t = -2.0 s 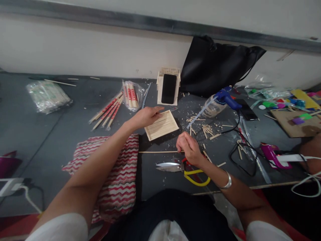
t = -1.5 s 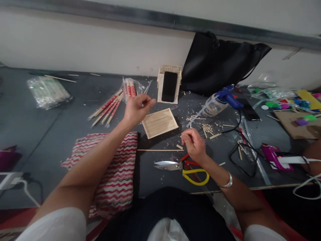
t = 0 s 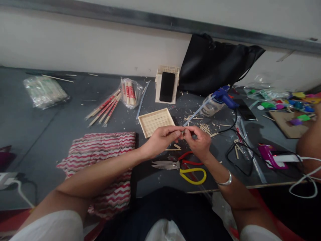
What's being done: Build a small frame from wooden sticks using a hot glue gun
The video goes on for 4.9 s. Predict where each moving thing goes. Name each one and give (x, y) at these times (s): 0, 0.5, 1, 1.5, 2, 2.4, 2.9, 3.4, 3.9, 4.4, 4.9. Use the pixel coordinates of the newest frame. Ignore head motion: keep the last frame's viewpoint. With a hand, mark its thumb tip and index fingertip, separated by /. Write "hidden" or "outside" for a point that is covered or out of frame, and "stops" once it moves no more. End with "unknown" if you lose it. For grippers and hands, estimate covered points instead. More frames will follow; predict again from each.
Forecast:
wooden stick tray frame: (156, 123) (156, 123) (158, 123) (160, 117) (163, 119) stops
long thin wooden stick: (170, 150) (170, 150) (170, 150) (170, 150) (170, 150) (170, 150) (170, 150) (170, 150) (158, 144) (166, 129) (164, 128)
left hand: (185, 133)/(188, 132) (176, 119)/(166, 123) (149, 118)/(146, 117) (147, 113)/(150, 107) (151, 115)/(152, 111) (151, 115)/(153, 112) (151, 114)/(153, 110) (144, 110)/(144, 114) (151, 115)/(151, 119) (148, 127)/(150, 131) (151, 126)/(154, 129)
right hand: (186, 130)/(182, 131) (195, 127)/(195, 137) (181, 131)/(177, 130) (178, 133)/(173, 128) (180, 130)/(178, 134) (181, 132)/(181, 137) (186, 131)/(190, 136) (186, 137)/(185, 141) (174, 143)/(176, 147) (185, 131)/(184, 133) (184, 131)/(183, 132)

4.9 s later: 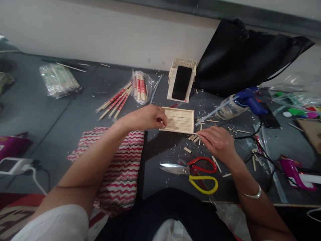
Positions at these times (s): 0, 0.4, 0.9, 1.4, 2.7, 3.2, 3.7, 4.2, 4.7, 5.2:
long thin wooden stick: (180, 132) (178, 132) (186, 133) (191, 133) (198, 120) (200, 124) (198, 116) (198, 118) (204, 134) (204, 134)
scissors with red and yellow handles: (189, 171) (189, 171) (189, 171) (189, 171) (189, 172) (193, 167) (230, 153) (203, 142) (201, 144) (201, 146)
left hand: (163, 126)/(165, 129) (163, 126)/(165, 130) (181, 132)/(180, 134) (187, 133)/(186, 134) (190, 125)/(189, 127) (196, 130)/(190, 129) (193, 125)/(186, 126) (194, 124)/(186, 126) (198, 140)/(195, 139) (196, 137)/(195, 138)
right hand: (198, 135)/(196, 135) (196, 135)/(192, 135) (194, 135)/(192, 135) (193, 134)/(191, 134) (200, 173)/(192, 164) (208, 176)/(197, 162) (216, 165)/(221, 148) (190, 154)/(194, 129) (192, 147)/(193, 134) (201, 147)/(195, 137)

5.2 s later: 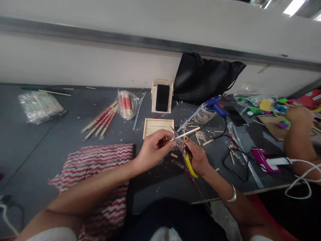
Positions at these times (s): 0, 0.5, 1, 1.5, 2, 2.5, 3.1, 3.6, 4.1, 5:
long thin wooden stick: (179, 137) (181, 141) (180, 139) (180, 139) (175, 125) (174, 151) (173, 144) (164, 141) (157, 138) (157, 138)
scissors with red and yellow handles: (184, 149) (182, 150) (181, 147) (184, 150) (196, 162) stops
left hand: (175, 141)/(174, 143) (175, 143)/(178, 146) (173, 142)/(175, 146) (174, 142)/(173, 148) (160, 128)/(162, 132) (171, 156)/(173, 158) (169, 145)/(173, 143) (149, 142)/(150, 147) (144, 135)/(146, 136) (143, 133)/(141, 135)
right hand: (184, 150)/(177, 142) (181, 151)/(176, 142) (179, 150)/(175, 141) (183, 151)/(177, 143) (199, 165)/(191, 156) (184, 156)/(179, 154) (199, 143)/(195, 141) (178, 142)/(175, 144) (170, 138)/(169, 141) (169, 138)/(168, 139)

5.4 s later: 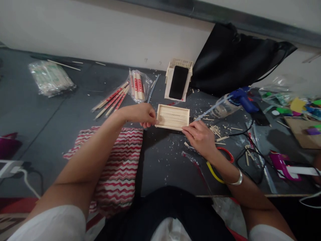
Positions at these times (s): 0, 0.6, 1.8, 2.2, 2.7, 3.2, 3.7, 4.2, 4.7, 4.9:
long thin wooden stick: (169, 127) (172, 127) (171, 126) (170, 120) (167, 91) (158, 103) (161, 106) stops
blue hot glue gun: (242, 98) (242, 98) (242, 98) (242, 98) (242, 98) (256, 97) (191, 129) (181, 128) stops
left hand: (156, 125)/(150, 127) (159, 127)/(150, 127) (158, 124)/(151, 126) (156, 114)/(151, 121) (159, 98)/(162, 102) (160, 107)/(160, 105) (162, 111)/(164, 110) stops
right hand: (183, 129)/(181, 129) (184, 130)/(181, 127) (185, 129)/(182, 130) (188, 128)/(186, 130) (236, 105)/(260, 83) (248, 103)/(258, 96) (185, 136)/(184, 144) (173, 131)/(178, 144) stops

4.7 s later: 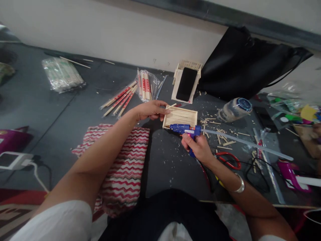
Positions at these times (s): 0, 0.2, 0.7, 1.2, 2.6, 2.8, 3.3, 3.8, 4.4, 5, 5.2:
blue hot glue gun: (188, 131) (187, 131) (187, 131) (189, 131) (197, 135) (199, 135) (203, 137) (210, 139) (216, 140) (223, 146) (220, 147)
right hand: (182, 132)/(186, 148) (181, 132)/(187, 148) (181, 134)/(187, 147) (183, 134)/(182, 147) (189, 137)/(196, 151) (191, 137)/(198, 151) (195, 139)/(202, 154) (201, 139)/(208, 155) (205, 142)/(213, 160) (210, 147)/(216, 162) (208, 150)/(211, 163)

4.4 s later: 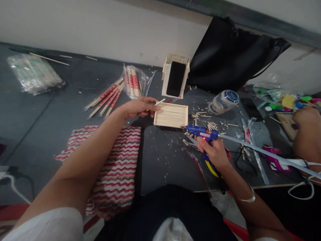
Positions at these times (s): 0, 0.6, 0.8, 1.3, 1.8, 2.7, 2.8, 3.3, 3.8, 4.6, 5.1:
long thin wooden stick: (159, 103) (158, 103) (158, 103) (158, 103) (158, 103) (158, 103) (158, 102) (148, 87) (163, 92) (184, 115) (196, 137)
scissors with red and yellow handles: (205, 154) (205, 154) (205, 154) (205, 154) (205, 154) (205, 154) (205, 154) (205, 154) (205, 154) (209, 154) (214, 156)
blue hot glue gun: (205, 133) (211, 138) (210, 140) (207, 141) (204, 141) (203, 142) (204, 142) (263, 91) (235, 91) (246, 92) (246, 92)
left hand: (160, 109)/(161, 108) (160, 109)/(160, 108) (160, 109)/(160, 108) (160, 111)/(159, 109) (160, 111)/(160, 109) (160, 111)/(160, 109) (161, 111)/(160, 109) (152, 85)/(152, 91) (164, 91)/(166, 97) (190, 116)/(191, 121) (205, 143)/(201, 143)
right hand: (195, 135)/(204, 152) (200, 140)/(207, 154) (199, 143)/(202, 155) (197, 143)/(199, 151) (195, 143)/(194, 135) (193, 143)/(194, 135) (195, 143)/(195, 136) (244, 99)/(274, 74) (229, 101)/(232, 82) (215, 163)/(209, 150) (202, 157)/(202, 144)

